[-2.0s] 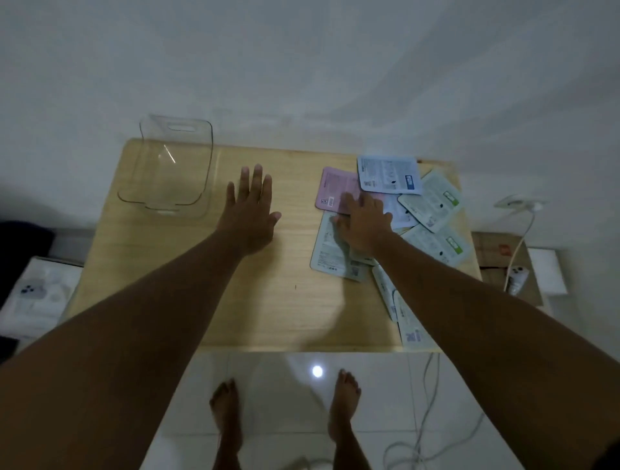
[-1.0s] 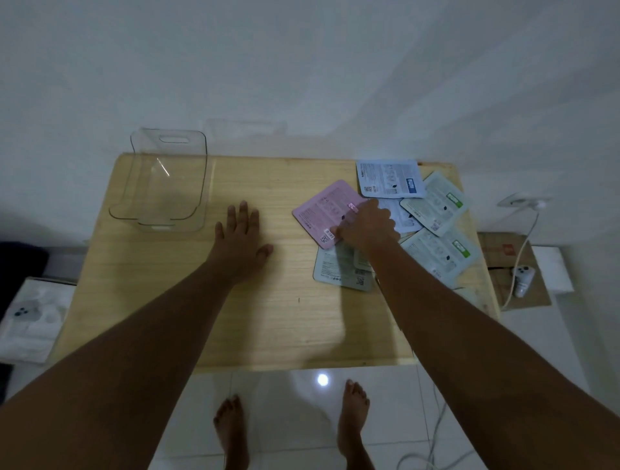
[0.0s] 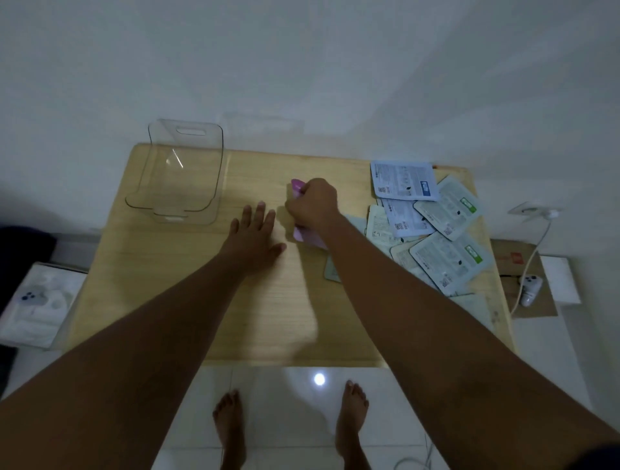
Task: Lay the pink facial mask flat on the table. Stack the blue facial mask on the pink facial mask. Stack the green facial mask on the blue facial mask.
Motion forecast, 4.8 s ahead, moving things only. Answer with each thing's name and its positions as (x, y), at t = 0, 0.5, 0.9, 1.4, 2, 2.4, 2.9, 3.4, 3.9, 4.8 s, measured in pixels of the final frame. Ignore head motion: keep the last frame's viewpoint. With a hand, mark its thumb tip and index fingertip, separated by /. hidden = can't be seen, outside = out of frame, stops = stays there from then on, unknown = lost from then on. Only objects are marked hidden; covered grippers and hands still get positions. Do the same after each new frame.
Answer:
blue blueberry mask packet: (404, 180) (404, 180) (404, 180) (386, 185) (380, 182) (348, 188) (303, 213) (300, 241) stops
green aloe mask packet: (449, 207) (449, 207) (449, 207) (449, 207) (449, 207) (449, 207) (449, 207) (449, 207) (446, 206) (312, 179)
left hand: (284, 244)/(271, 209) (283, 239)/(283, 209) (284, 245)/(282, 214) (284, 246)/(281, 215) (284, 245)/(281, 215) (285, 243)/(282, 213) (284, 241)/(275, 207) (286, 244)/(286, 209) (295, 242)/(296, 208) (290, 244)/(285, 211)
right hand: (293, 203)/(299, 201) (311, 237)/(317, 220) (377, 201)/(401, 184) (372, 202)/(386, 208) (392, 188)/(419, 188) (349, 176)/(353, 177) (306, 213)/(311, 203) (396, 193)/(400, 185) (440, 215)/(478, 212) (314, 204)/(318, 182)

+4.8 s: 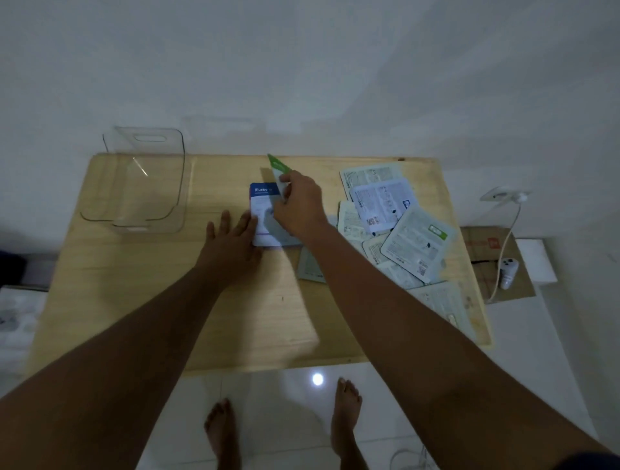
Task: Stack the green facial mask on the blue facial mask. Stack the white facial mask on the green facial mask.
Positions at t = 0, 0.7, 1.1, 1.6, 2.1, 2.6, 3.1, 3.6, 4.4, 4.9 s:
green aloe mask packet: (281, 179) (281, 208) (281, 208) (281, 208) (281, 208) hidden hidden hidden hidden hidden
green cucumber mask packet: (418, 243) (418, 243) (425, 242) (405, 225) (284, 180) (286, 207) stops
blue blueberry mask packet: (386, 204) (386, 204) (386, 204) (386, 204) (386, 204) (386, 204) (371, 200) (375, 202) (277, 173) (279, 200)
right hand: (281, 204)/(284, 182) (384, 212)/(393, 205) (404, 252)/(442, 245) (422, 219)/(430, 207) (282, 189)/(288, 177) (329, 192)/(341, 182) (366, 216)/(400, 199) (376, 211)/(403, 209) (282, 189)/(289, 187) (282, 207)/(290, 198)

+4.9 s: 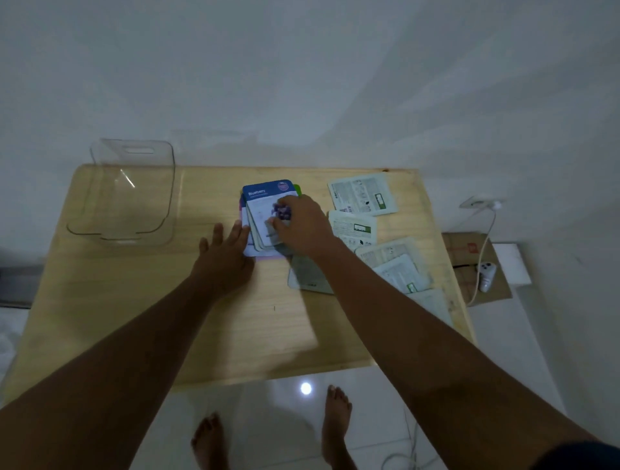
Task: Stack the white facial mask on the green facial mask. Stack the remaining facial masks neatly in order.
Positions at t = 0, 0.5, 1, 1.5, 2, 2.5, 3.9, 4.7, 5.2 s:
dark green olive mask packet: (362, 195) (362, 195) (361, 190) (337, 176) (269, 204) (275, 205) (275, 205) (275, 205) hidden
dark green olive mask packet: (354, 231) (354, 231) (354, 231) (354, 231) (354, 231) (354, 231) (318, 175) (292, 205) (284, 207)
right hand: (272, 217)/(280, 209) (363, 207)/(393, 218) (379, 201)/(397, 195) (340, 151)/(339, 149) (263, 202)/(267, 200) (317, 237)/(321, 208) (312, 181)/(320, 173) (295, 210)/(316, 195) (330, 241)/(353, 237)

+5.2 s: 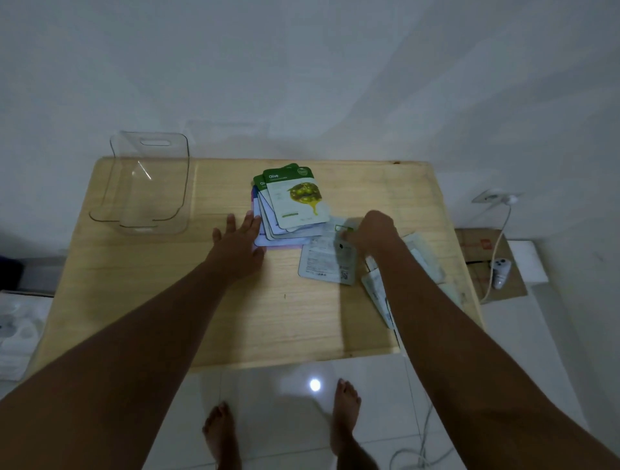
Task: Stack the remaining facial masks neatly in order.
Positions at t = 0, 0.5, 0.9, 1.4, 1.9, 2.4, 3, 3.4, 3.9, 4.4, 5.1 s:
green cucumber mask packet: (328, 251) (331, 252) (336, 244) (319, 191) (291, 202) (288, 199) (288, 199) (288, 199) (288, 199) (288, 199) hidden
yellow honey mask packet: (441, 298) (441, 298) (441, 298) (441, 298) (441, 298) (441, 298) (425, 329) (422, 317) (389, 263) (295, 212) (318, 208)
right hand: (340, 232)/(363, 228) (325, 249)/(367, 226) (351, 234)/(352, 236) (308, 174)/(316, 176) (292, 196)/(292, 194) (368, 248)/(369, 237) (411, 294)/(426, 277) (414, 294)/(457, 286) (388, 226)/(386, 212) (290, 169)/(294, 175) (349, 208)/(354, 210)

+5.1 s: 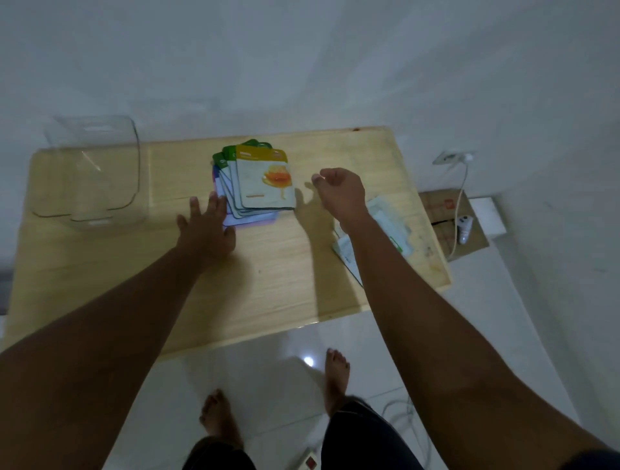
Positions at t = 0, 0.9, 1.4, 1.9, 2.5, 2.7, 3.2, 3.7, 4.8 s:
green aloe mask packet: (373, 242) (370, 248) (336, 191) (247, 178) (259, 179) (259, 179) (259, 179) (259, 179) hidden
yellow honey mask packet: (386, 217) (386, 217) (386, 217) (386, 217) (386, 217) (386, 217) (368, 228) (351, 213) (248, 177)
left hand: (231, 230)/(221, 199) (229, 230)/(220, 198) (232, 228)/(221, 197) (232, 228)/(221, 196) (232, 227)/(221, 196) (231, 228)/(221, 197) (231, 231)/(219, 196) (232, 229)/(220, 196) (221, 214)/(202, 180)
right hand: (311, 176)/(317, 178) (381, 253)/(418, 234) (346, 172)/(352, 168) (225, 155)/(238, 160) (314, 191)/(327, 182) (361, 214)/(386, 210) (365, 237)/(397, 219) (366, 201)/(375, 197) (259, 150)/(285, 124)

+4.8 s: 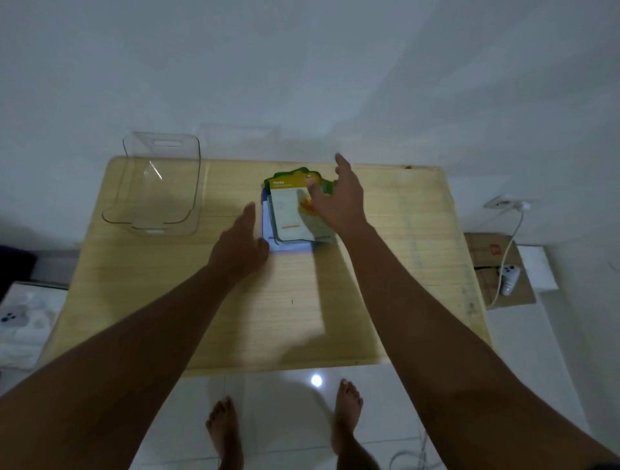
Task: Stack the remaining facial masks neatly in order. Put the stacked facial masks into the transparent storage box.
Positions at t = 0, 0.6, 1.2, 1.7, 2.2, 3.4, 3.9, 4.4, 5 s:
stack of facial mask packets: hidden (294, 208) (287, 209) (293, 206) (284, 194) (150, 143) (148, 139) (149, 146) (152, 146)
left hand: (265, 239)/(252, 204) (282, 202)/(269, 215) (276, 204)/(268, 204) (286, 197)/(270, 206) (276, 191)/(268, 195) (148, 163)/(132, 136) (137, 149)/(122, 123) (140, 153)/(123, 120) (134, 155)/(126, 126)
right hand: (311, 183)/(339, 160) (295, 199)/(322, 204) (279, 206)/(311, 203) (290, 206)/(307, 210) (289, 180)/(296, 194) (149, 159)/(176, 126) (143, 156)/(174, 122) (151, 160)/(172, 121) (159, 159)/(175, 126)

